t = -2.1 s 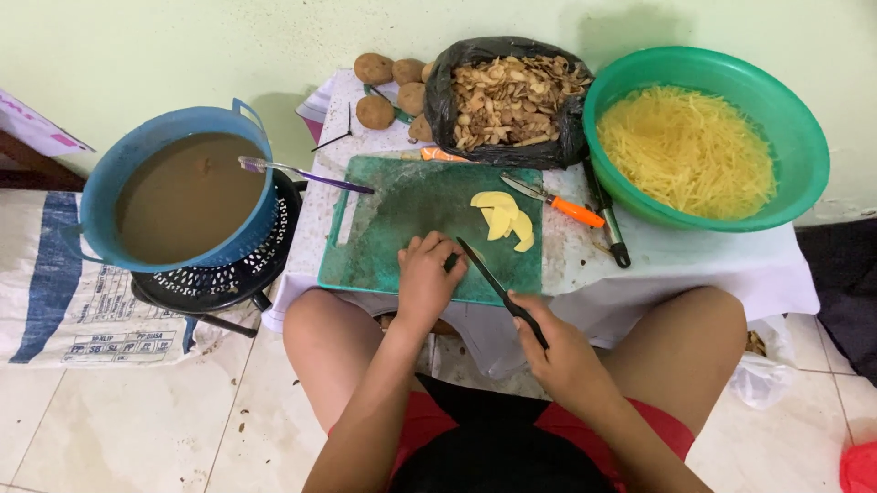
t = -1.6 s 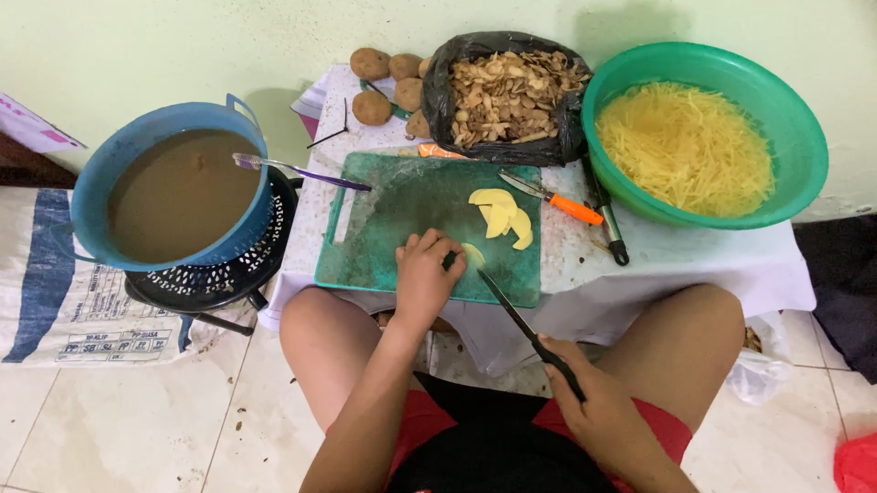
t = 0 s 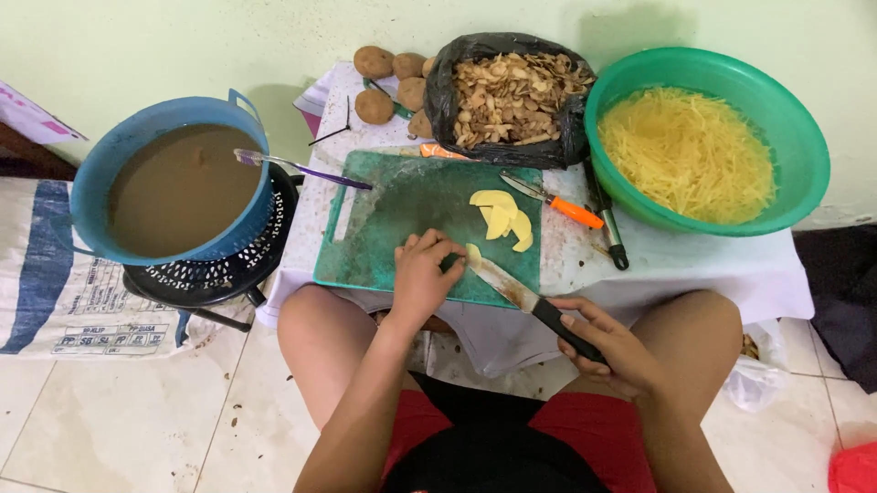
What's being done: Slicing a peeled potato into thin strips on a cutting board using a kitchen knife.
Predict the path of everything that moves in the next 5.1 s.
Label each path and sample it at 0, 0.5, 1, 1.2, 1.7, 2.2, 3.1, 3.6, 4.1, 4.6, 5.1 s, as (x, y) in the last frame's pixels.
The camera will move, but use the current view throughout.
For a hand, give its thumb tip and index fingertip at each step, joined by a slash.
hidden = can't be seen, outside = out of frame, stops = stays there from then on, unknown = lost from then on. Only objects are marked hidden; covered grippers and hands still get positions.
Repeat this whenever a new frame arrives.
black-handled kitchen knife: (532, 303) (596, 260) (680, 184) (698, 195) (664, 217) (518, 287) (504, 283) (519, 307) (507, 299) (513, 302) (522, 315)
small bunch of thin potato strips: (474, 255) (533, 200) hidden hidden hidden hidden hidden hidden hidden hidden hidden
peeled potato slice: (497, 223) (497, 223) (501, 224) (491, 230) (474, 255) (475, 254) (475, 262) (475, 261) stops
left hand: (461, 258)/(464, 259) (453, 258)/(452, 247) (500, 244)/(490, 223) (490, 246)/(486, 232) (464, 245)/(470, 246) (464, 260)/(467, 248) (467, 265)/(471, 253) stops
right hand: (568, 318)/(550, 305) (639, 287)/(612, 262) (692, 204)/(691, 191) (719, 213)/(721, 200) (702, 256)/(686, 224) (541, 322)/(529, 289) (516, 319)/(511, 292) (536, 345)/(528, 316) (517, 336)/(514, 309) (528, 340)/(521, 313) (536, 355)/(530, 326)

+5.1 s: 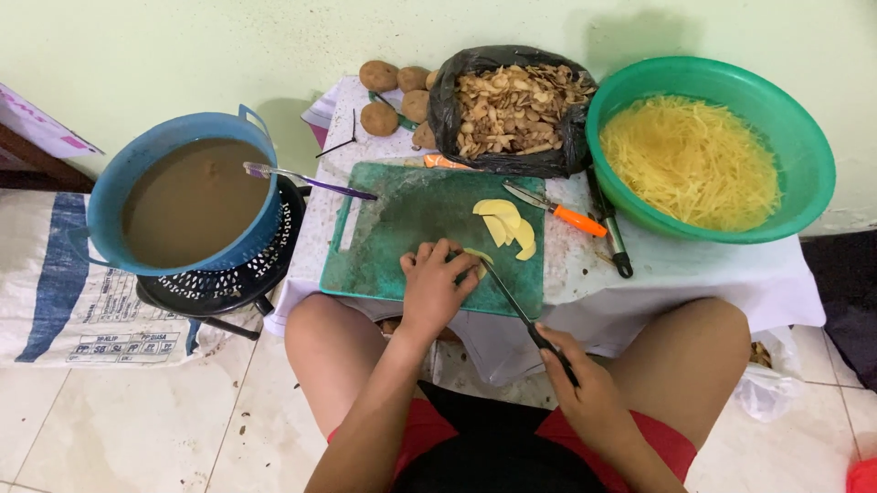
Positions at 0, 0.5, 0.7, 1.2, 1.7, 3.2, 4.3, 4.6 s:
black-handled kitchen knife: (529, 323) (515, 303) (505, 288) (518, 300) (504, 288) (516, 301) stops
right hand: (544, 363)/(538, 334) (529, 339)/(522, 315) (520, 326)/(513, 300) (535, 334)/(529, 310) (523, 314)/(512, 294) (531, 336)/(524, 311) stops

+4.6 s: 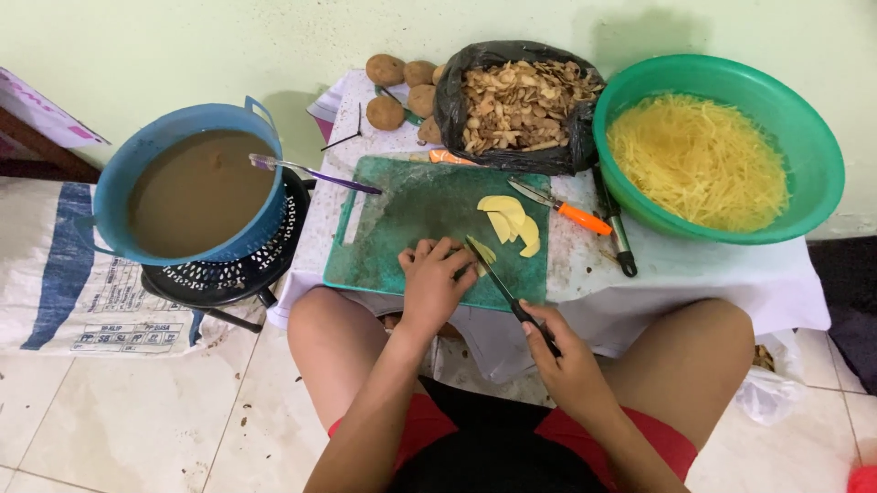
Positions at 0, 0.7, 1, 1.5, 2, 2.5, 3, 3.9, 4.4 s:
black-handled kitchen knife: (513, 300) (521, 320) (517, 302) (501, 289) (514, 303) (500, 290) (514, 302) (514, 305) (504, 294)
right hand: (526, 333)/(520, 310) (535, 358)/(531, 331) (531, 336)/(525, 312) (513, 324)/(509, 302) (528, 338)/(522, 314) (513, 327)/(510, 301) (527, 338)/(520, 313) (530, 340)/(521, 318) (526, 313)/(510, 298)

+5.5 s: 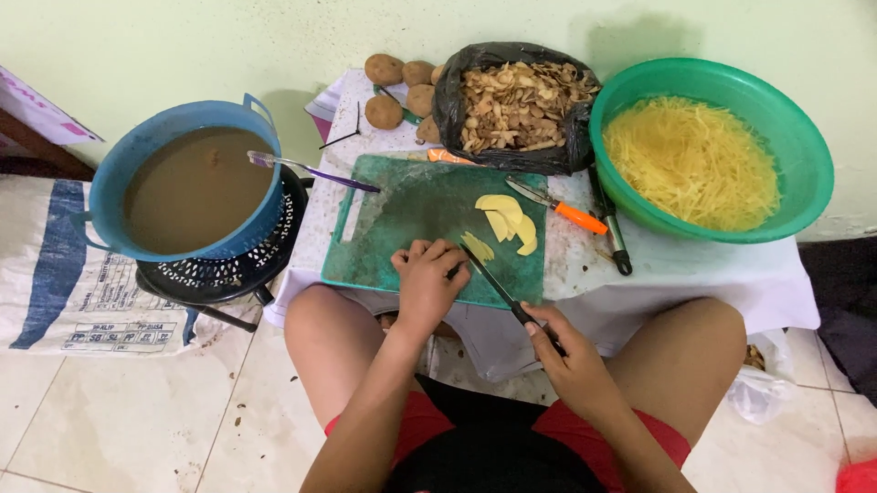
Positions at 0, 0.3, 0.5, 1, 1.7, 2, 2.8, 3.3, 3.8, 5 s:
black-handled kitchen knife: (514, 304) (499, 290) (517, 312) (559, 304) (528, 298) (527, 298) (539, 307) (683, 193) (710, 204) (532, 297)
peeled potato slice: (477, 249) (478, 250) (477, 249) (478, 251) (469, 251) (468, 252) (482, 264) (635, 127) hidden hidden
peeled potato slice: (510, 211) (510, 211) (510, 211) (510, 211) (510, 211) (510, 211) (510, 211) (510, 211) (518, 219) (492, 262)
left hand: (464, 267)/(466, 259) (466, 263)/(468, 261) (465, 266)/(465, 259) (464, 269)/(463, 263) (462, 264)/(475, 256) (460, 259)/(472, 245) (465, 267)/(479, 263) (466, 263)/(463, 252) (528, 232)/(509, 209) (488, 281)/(484, 255)
right hand: (531, 332)/(520, 314) (519, 313)/(506, 296) (536, 345)/(526, 322) (591, 324)/(575, 307) (559, 307)/(542, 301) (557, 304)/(538, 300) (572, 313)/(552, 307) (723, 217)/(710, 207) (725, 224)/(729, 217) (543, 331)/(539, 304)

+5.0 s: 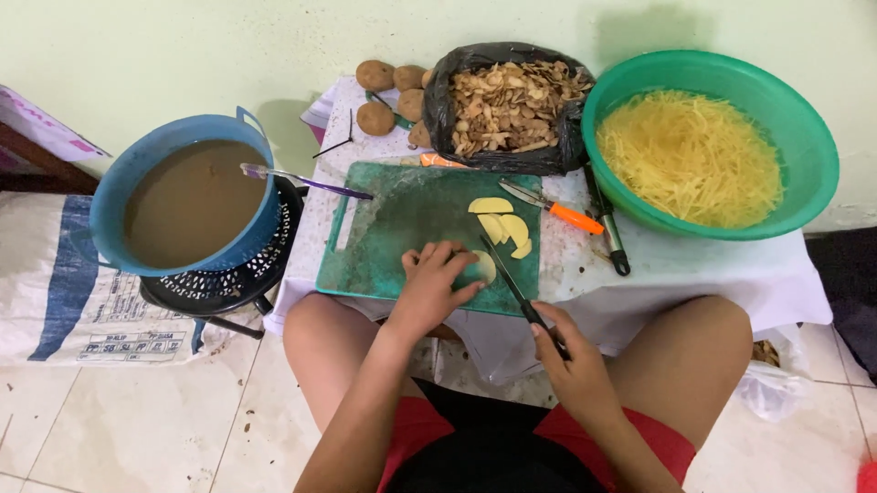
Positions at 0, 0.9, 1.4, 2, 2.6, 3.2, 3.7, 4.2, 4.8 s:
black-handled kitchen knife: (525, 301) (508, 292) (531, 322) (513, 303) (524, 312) (529, 326) (522, 311) (515, 306) (524, 309)
right hand: (536, 336)/(533, 309) (515, 328)/(515, 302) (545, 359)/(543, 332) (524, 338)/(523, 310) (535, 346)/(535, 322) (544, 363)/(541, 338) (535, 344)/(532, 321) (527, 342)/(524, 318) (538, 343)/(534, 318)

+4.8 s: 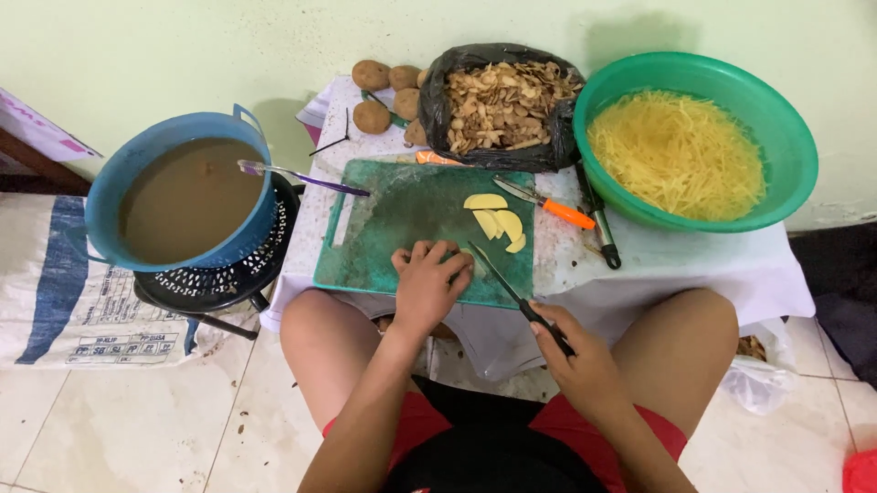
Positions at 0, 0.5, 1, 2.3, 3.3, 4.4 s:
black-handled kitchen knife: (522, 301) (507, 294) (528, 312) (519, 299) (520, 303) (533, 323)
right hand: (537, 334)/(533, 310) (521, 327)/(519, 302) (544, 345)/(539, 324) (534, 331)/(530, 307) (537, 335)/(534, 312) (552, 356)/(544, 333)

